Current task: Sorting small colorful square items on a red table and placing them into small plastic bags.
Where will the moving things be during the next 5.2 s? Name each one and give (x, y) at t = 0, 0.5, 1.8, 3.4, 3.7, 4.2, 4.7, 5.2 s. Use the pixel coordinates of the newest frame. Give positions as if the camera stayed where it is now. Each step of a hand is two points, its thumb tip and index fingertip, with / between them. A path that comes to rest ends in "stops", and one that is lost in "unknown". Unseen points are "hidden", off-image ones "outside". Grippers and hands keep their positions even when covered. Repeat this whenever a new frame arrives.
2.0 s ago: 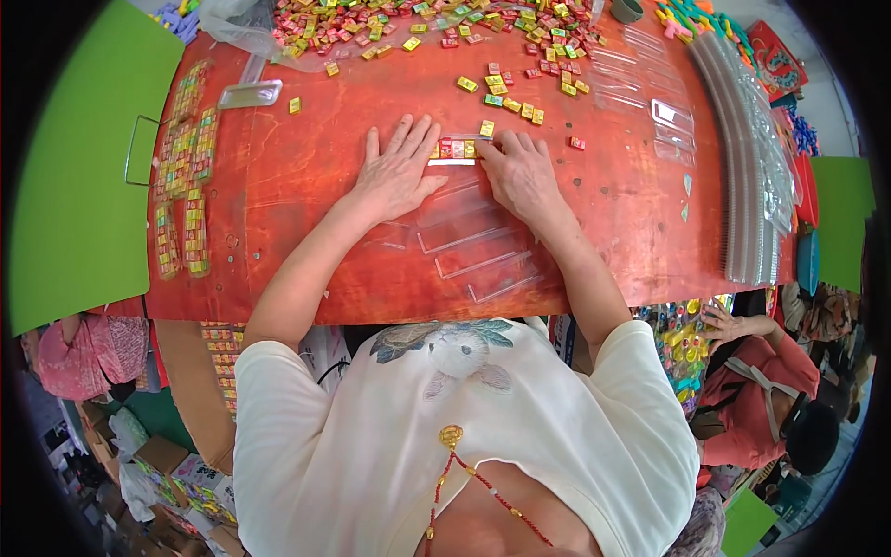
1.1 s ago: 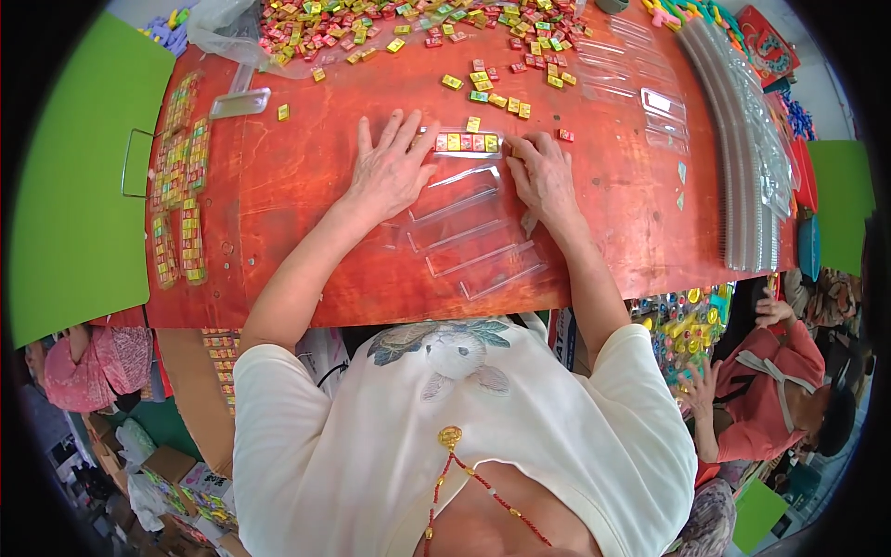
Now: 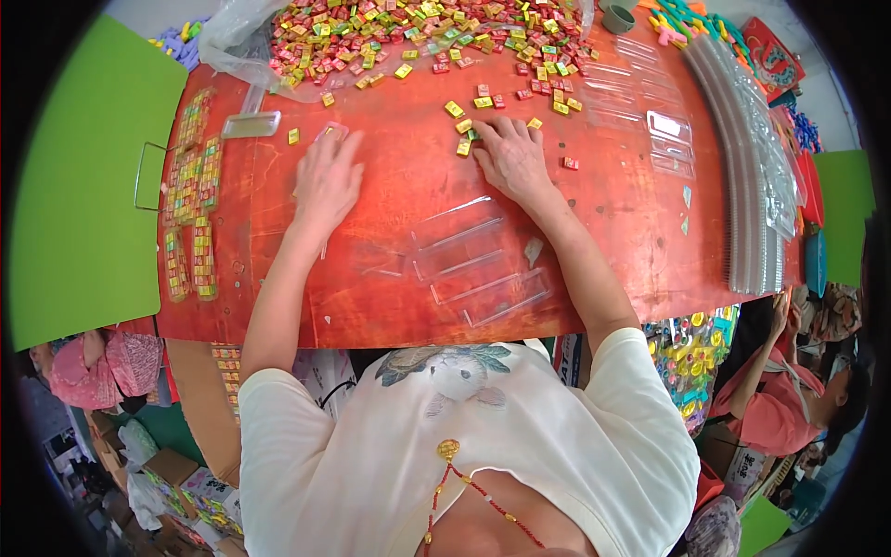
clear pack for yellow and green squares: (454, 221) (454, 221) (454, 221) (454, 220) (465, 202) (465, 202) (475, 205) (474, 205)
small green wrapped square: (473, 134) (475, 143) hidden (462, 152) (462, 152) (470, 164) (478, 206) (469, 204)
left hand: (359, 166)/(358, 130) (431, 133)/(427, 124) (460, 163)/(456, 140) (427, 173)/(425, 133) (440, 170)/(444, 133) (454, 174)/(460, 154) (447, 205)/(447, 164) (467, 237)/(463, 181)
right hand: (481, 149)/(480, 122) (481, 156)/(481, 136) (502, 179)/(511, 160) (488, 210)/(489, 192) (499, 182)/(505, 160) (483, 173)/(478, 151) (516, 211)/(517, 185) (508, 215)/(504, 205)

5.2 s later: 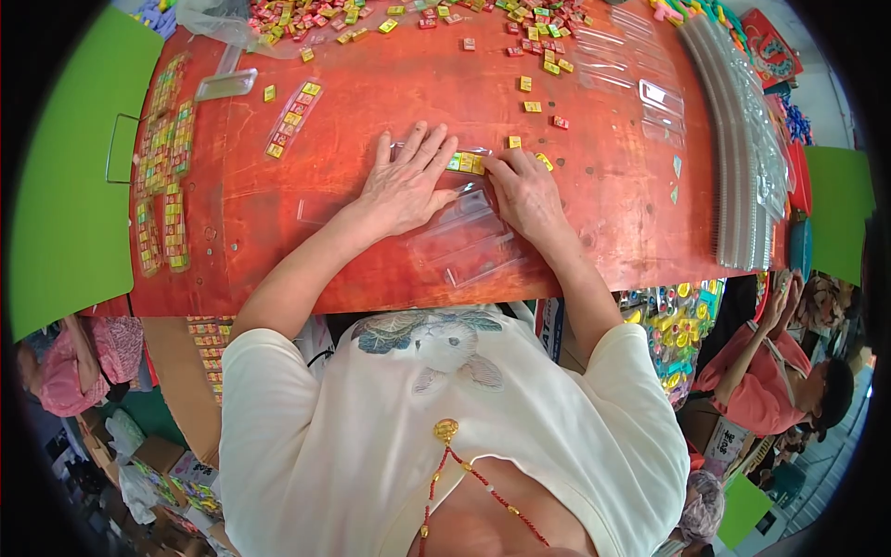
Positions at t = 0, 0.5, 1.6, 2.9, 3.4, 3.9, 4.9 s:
clear pack for yellow and green squares: (459, 162) (439, 154) (409, 153) (444, 146) (299, 105) (296, 117) (296, 117)
clear pack for mixed-color squares: hidden hidden hidden hidden hidden (448, 192) (456, 146)
empty clear plastic tray: (484, 259) (484, 259) (484, 259) (484, 259) (484, 259) (479, 225) (467, 225)
left hand: (450, 196)/(448, 138) (391, 139)/(391, 104) (394, 150)/(405, 124) (419, 162)/(431, 130) (298, 129)/(292, 98) (374, 150)/(378, 108) (425, 50)/(424, 21)
right hand: (495, 173)/(491, 163) (498, 165)/(495, 150) (427, 163)/(411, 146) (495, 106)/(487, 93) (505, 160)/(497, 144) (459, 210)/(465, 169) (542, 52)/(561, 37)

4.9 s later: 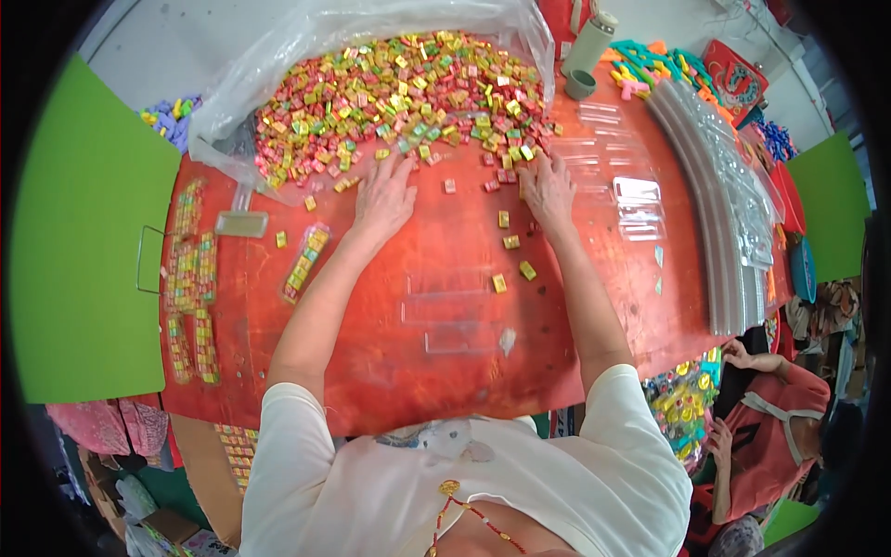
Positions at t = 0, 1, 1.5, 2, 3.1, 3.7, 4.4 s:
clear pack for mixed-color squares: (448, 285) (448, 285) (437, 282) (429, 331) stops
left hand: (414, 188)/(410, 159) (399, 221)/(407, 199) (367, 258)/(371, 234) (365, 259)/(359, 249) (362, 278)/(349, 273) (373, 289)/(366, 272) (387, 285)/(373, 269)
right hand: (520, 171)/(536, 151) (448, 214)/(441, 197) (448, 271)/(443, 248) (414, 255)/(413, 240) (411, 278)/(413, 266) (407, 279)/(407, 263) (400, 236)/(407, 226)

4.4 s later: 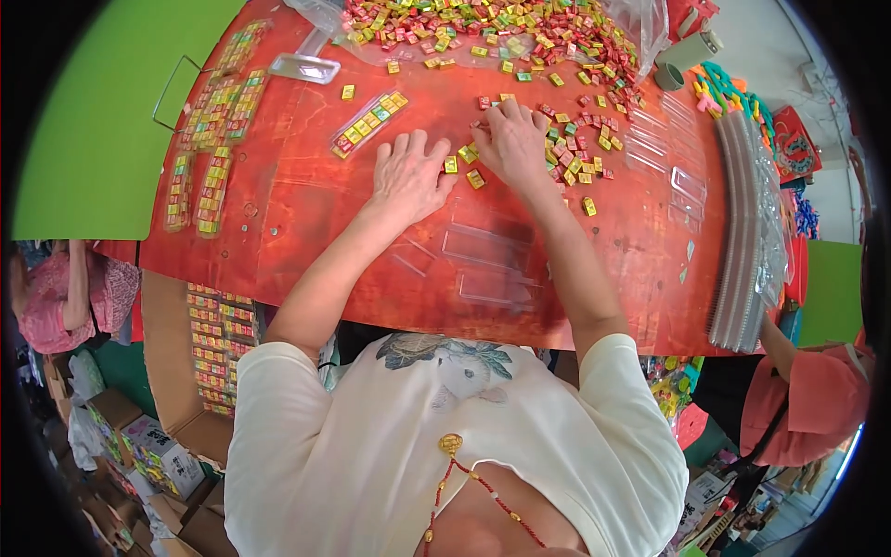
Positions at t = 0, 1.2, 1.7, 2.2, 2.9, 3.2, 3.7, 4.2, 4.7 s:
left hand: (446, 175)/(437, 154) (444, 169)/(438, 160) (465, 165)/(455, 147) (460, 161)/(453, 144) (430, 180)/(423, 140) (439, 180)/(434, 144) (450, 167)/(445, 156) (480, 229)/(495, 203) (481, 253)/(499, 203)
right hand: (476, 132)/(486, 125) (492, 134)/(493, 114) (488, 124)/(486, 112) (487, 157)/(484, 133) (497, 149)/(494, 136) (486, 153)/(480, 135) (488, 160)/(489, 144) (518, 243)/(525, 222) (526, 237)/(536, 219)

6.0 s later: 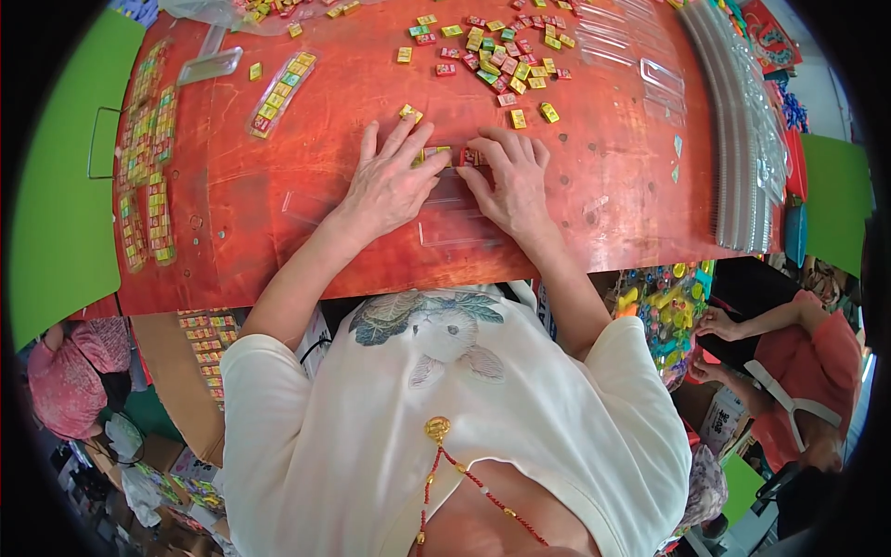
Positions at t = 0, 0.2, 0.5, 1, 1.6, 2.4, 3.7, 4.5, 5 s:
clear pack for mixed-color squares: (448, 157) (445, 158) (430, 159) (438, 160) (449, 162) (456, 165) (447, 161) (403, 140) (295, 74)
left hand: (430, 181)/(443, 156) (420, 173)/(431, 144) (372, 152)/(377, 125) (396, 151)/(410, 120) (419, 171)/(431, 139) (414, 177)/(426, 143) (434, 177)/(432, 137) (393, 171)/(390, 124) (310, 99)/(302, 68)
right hand: (464, 172)/(472, 144) (464, 172)/(471, 141) (470, 173)/(466, 153) (439, 102)/(447, 90) (478, 178)/(469, 158) (491, 182)/(487, 163) (488, 166)/(482, 138) (444, 165)/(420, 140) (458, 151)/(447, 127)

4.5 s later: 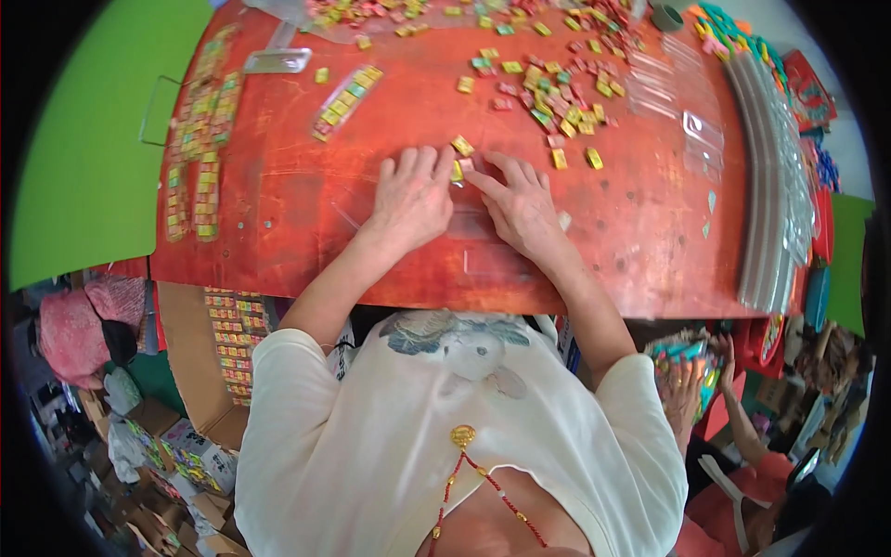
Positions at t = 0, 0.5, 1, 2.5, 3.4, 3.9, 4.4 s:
clear pack for mixed-color squares: (461, 170) (371, 90) (352, 103) hidden hidden hidden hidden
empty clear plastic tray: (484, 224) (484, 224) (484, 224) (484, 224) (484, 224) (481, 191) (474, 191)
left hand: (446, 197)/(450, 153) (378, 115)/(374, 83) (359, 126)/(347, 90) (325, 51)/(322, 36) (423, 153)/(432, 123) (451, 159)/(449, 140) (452, 152)/(450, 114)
right hand: (495, 199)/(476, 173) (509, 189)/(502, 164) (518, 188)/(508, 164) (532, 185)/(532, 160) (506, 219)/(503, 194) (493, 172)/(497, 159) (484, 160)/(485, 138)

